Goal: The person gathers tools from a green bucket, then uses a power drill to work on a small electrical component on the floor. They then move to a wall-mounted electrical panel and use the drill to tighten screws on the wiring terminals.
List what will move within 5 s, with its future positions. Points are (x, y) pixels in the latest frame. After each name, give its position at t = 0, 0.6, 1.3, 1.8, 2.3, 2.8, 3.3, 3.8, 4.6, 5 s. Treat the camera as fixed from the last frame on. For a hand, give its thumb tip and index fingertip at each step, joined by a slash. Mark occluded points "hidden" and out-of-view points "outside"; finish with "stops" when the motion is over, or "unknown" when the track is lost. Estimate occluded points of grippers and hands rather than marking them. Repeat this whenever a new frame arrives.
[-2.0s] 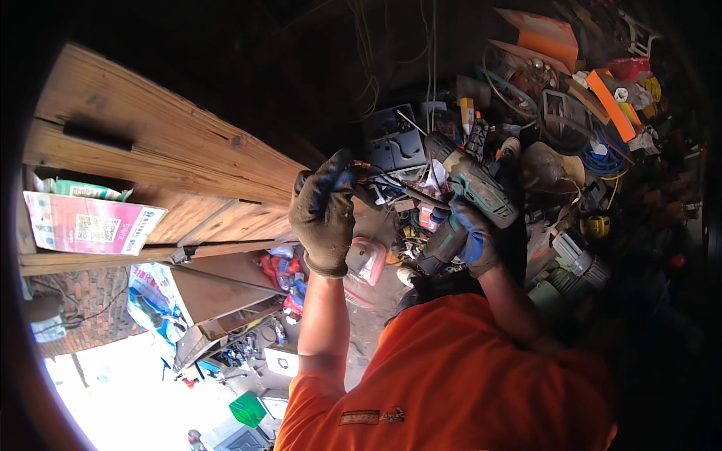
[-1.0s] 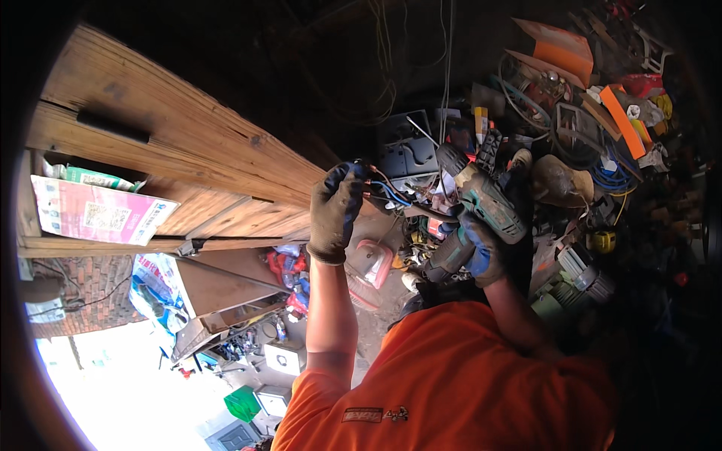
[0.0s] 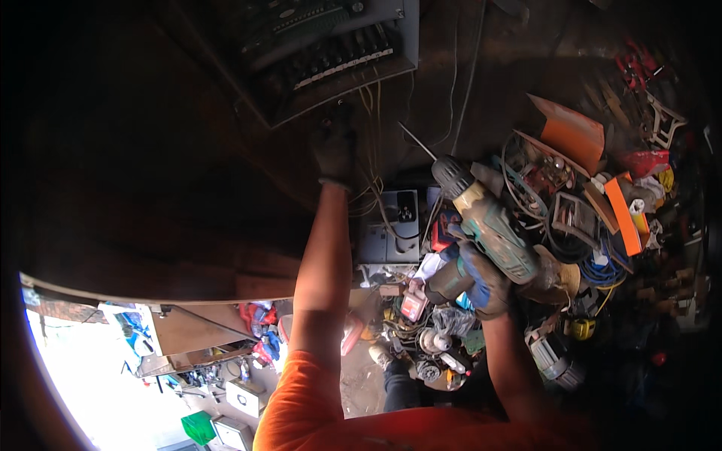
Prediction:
teal cordless drill: (487, 225) (457, 145) (441, 155) (445, 152) (445, 151) (445, 153) (428, 166) (425, 167) (441, 167) (441, 172)
black cable with colored wire ends: (377, 196) (379, 143) (371, 154) (363, 154) (358, 154) (360, 155) (358, 151) (348, 147) (354, 143) (347, 133)
left hand: (339, 125)/(342, 107) (349, 98)/(349, 88) (341, 96)/(334, 81) (346, 88)/(343, 79) (345, 90)/(345, 81) (344, 89)/(341, 79) (349, 91)/(348, 84) (348, 92)/(347, 83) (329, 99)/(344, 82) (348, 97)/(346, 84)
right hand: (470, 249)/(468, 222) (442, 182)/(446, 156) (430, 188)/(428, 167) (430, 182)/(423, 165) (433, 178)/(429, 157) (437, 176)/(431, 168) (423, 191)/(414, 166) (415, 190)/(408, 168) (448, 191)/(430, 176) (463, 183)/(434, 172)

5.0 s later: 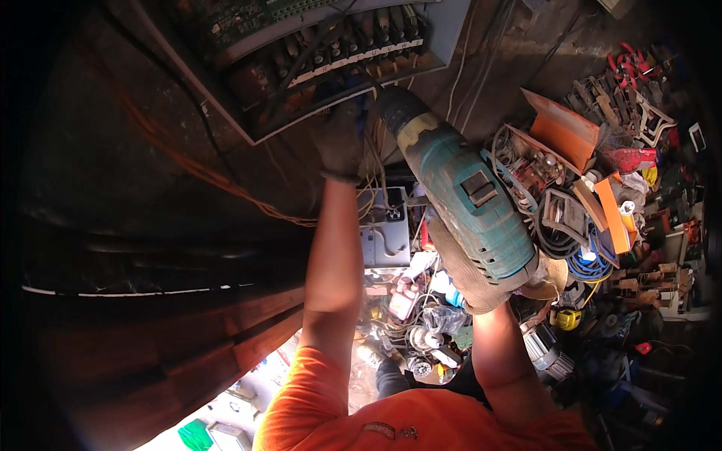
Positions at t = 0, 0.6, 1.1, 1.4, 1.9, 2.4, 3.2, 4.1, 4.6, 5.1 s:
teal cordless drill: (466, 197) (440, 207) (519, 243) (503, 300) (511, 312) (507, 301) (475, 292) (461, 199) (454, 191) (440, 187)
black cable with colored wire ends: (380, 169) (389, 186) (414, 216) (414, 216) (414, 216) (414, 216) (414, 216) (371, 156) (370, 148) (360, 142)
left hand: (347, 95)/(344, 78) (343, 97)/(342, 81) (361, 183)/(356, 173) (355, 196)/(372, 193) (341, 193)/(374, 190) (348, 201)/(373, 202) (377, 195)/(422, 193) (311, 98)/(325, 81) (295, 109)/(307, 85) (308, 108)/(310, 87)
right hand: (492, 212)/(458, 197) (484, 197)/(452, 181) (482, 272)/(505, 233) (495, 331)/(499, 290) (485, 343)/(505, 311) (485, 335)/(505, 296) (475, 323)/(447, 292) (448, 223)/(433, 197) (441, 217)/(427, 195) (423, 210)/(413, 190)

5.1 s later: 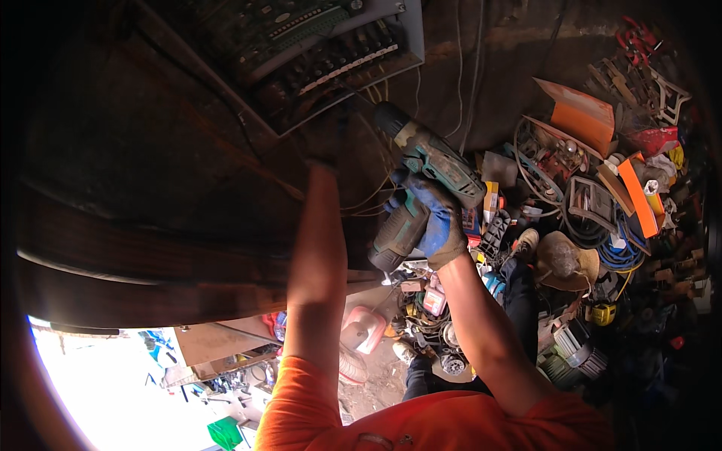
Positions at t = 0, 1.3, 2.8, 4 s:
teal cordless drill: (432, 161) (435, 164) (419, 166) (409, 173)
left hand: (330, 113)/(330, 96) (327, 105)/(324, 91) (342, 97)/(343, 84) (337, 102)/(339, 88)
right hand: (418, 180)/(412, 167) (406, 188)/(414, 160) (412, 191)/(406, 177) (404, 194)/(415, 158)

